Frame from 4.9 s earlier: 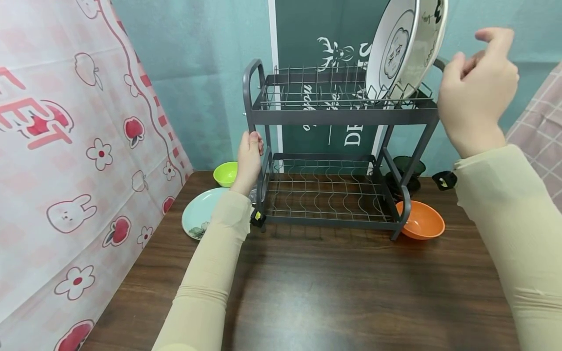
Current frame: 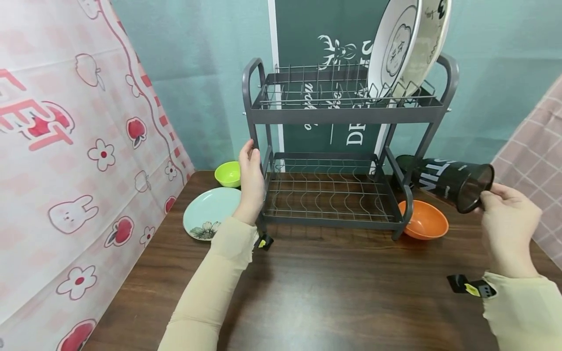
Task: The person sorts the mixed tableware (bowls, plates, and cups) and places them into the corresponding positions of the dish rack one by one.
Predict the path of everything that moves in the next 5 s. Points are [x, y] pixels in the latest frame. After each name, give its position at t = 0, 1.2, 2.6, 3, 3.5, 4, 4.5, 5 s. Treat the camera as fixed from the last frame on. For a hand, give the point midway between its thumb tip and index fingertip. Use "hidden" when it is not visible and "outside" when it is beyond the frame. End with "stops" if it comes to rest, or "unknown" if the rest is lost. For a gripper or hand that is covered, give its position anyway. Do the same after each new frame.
black mug with lettering: [452, 182] [365, 200] [352, 192] [344, 187] [345, 184] [354, 180] [357, 174] [350, 172]
left hand: [259, 143] [357, 192] [352, 183] [344, 178] [349, 176] [358, 173] [360, 168] [354, 168]
right hand: [494, 189] [406, 188] [426, 185] [427, 176] [418, 175] [420, 178] stops

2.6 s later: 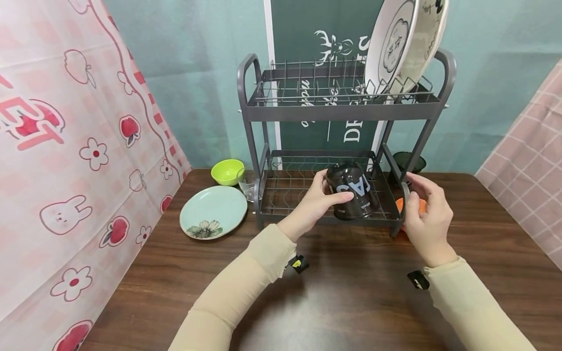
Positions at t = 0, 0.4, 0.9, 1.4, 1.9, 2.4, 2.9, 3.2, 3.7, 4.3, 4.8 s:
black mug with lettering: [350, 190] [341, 185] [342, 182] [352, 178] [354, 172] [348, 170] stops
left hand: [349, 181] [342, 176] [347, 174] [355, 171] [357, 166] [352, 165] [351, 163] [351, 163] [350, 164] [353, 162] [361, 161]
right hand: [424, 182] [424, 173] [415, 172] [417, 175] [417, 176] [418, 176] [419, 177] [418, 177] [418, 177] [419, 177] [426, 176]

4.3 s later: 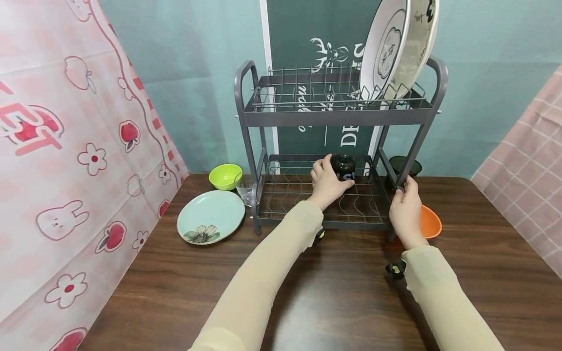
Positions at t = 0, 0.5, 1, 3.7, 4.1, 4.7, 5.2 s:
orange bowl: [428, 221] [428, 221] [428, 221] hidden [432, 213] [438, 199] [408, 198]
left hand: [349, 166] [357, 165] [336, 164] [260, 156] [261, 156] [254, 153] [251, 155]
right hand: [414, 181] [421, 180] [455, 169] unknown

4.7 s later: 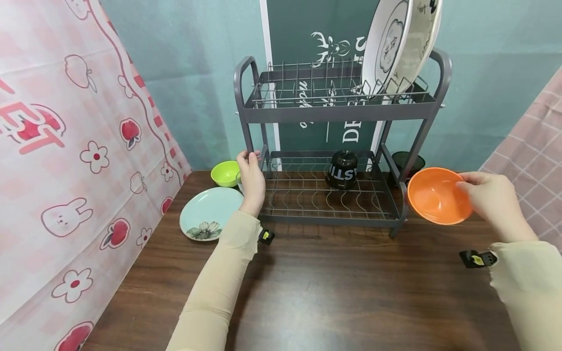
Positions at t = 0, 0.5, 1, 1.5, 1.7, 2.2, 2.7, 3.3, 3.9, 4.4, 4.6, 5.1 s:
orange bowl: [440, 196] [409, 194] [371, 195] [340, 204] [338, 202] [338, 202] [334, 192] [331, 188] [339, 183] [361, 183] [367, 185] [373, 190]
left hand: [254, 150] [251, 152] [311, 175] [341, 206] [343, 207] [344, 206] [337, 195] [336, 190] [347, 183] [368, 181] [375, 183] [380, 187]
right hand: [466, 182] [430, 173] [389, 176] [354, 191] [350, 193] [349, 194] [356, 194] [430, 152] [422, 142] stops

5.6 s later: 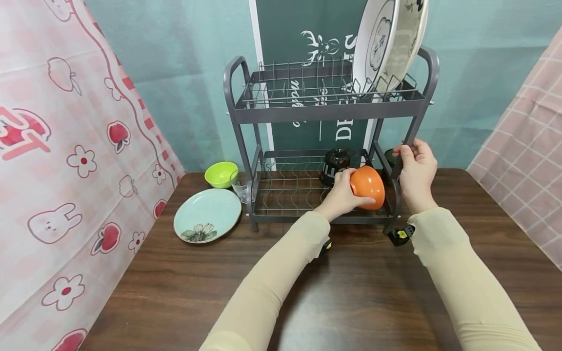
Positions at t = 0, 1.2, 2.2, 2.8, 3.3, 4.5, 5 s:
left hand: [373, 185] [375, 184] [368, 186] [369, 185] [370, 186] [255, 167] [183, 202]

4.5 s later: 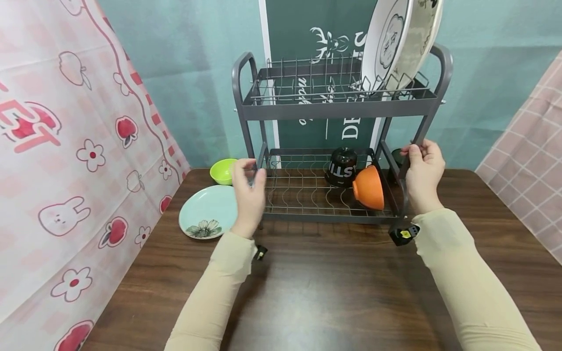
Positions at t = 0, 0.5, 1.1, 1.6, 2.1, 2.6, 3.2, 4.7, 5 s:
light blue flower plate: [211, 212] [211, 212] [211, 212] [212, 212] [212, 210] [212, 211] [203, 212] [238, 188] [265, 185]
left hand: [262, 164] [189, 198] [186, 228] [193, 230] [193, 231] [193, 232] [180, 237] [205, 217] [228, 211]
right hand: [420, 140] [423, 139] [422, 139] [421, 139] [421, 140] [421, 139] [421, 139] [341, 194] [323, 203]

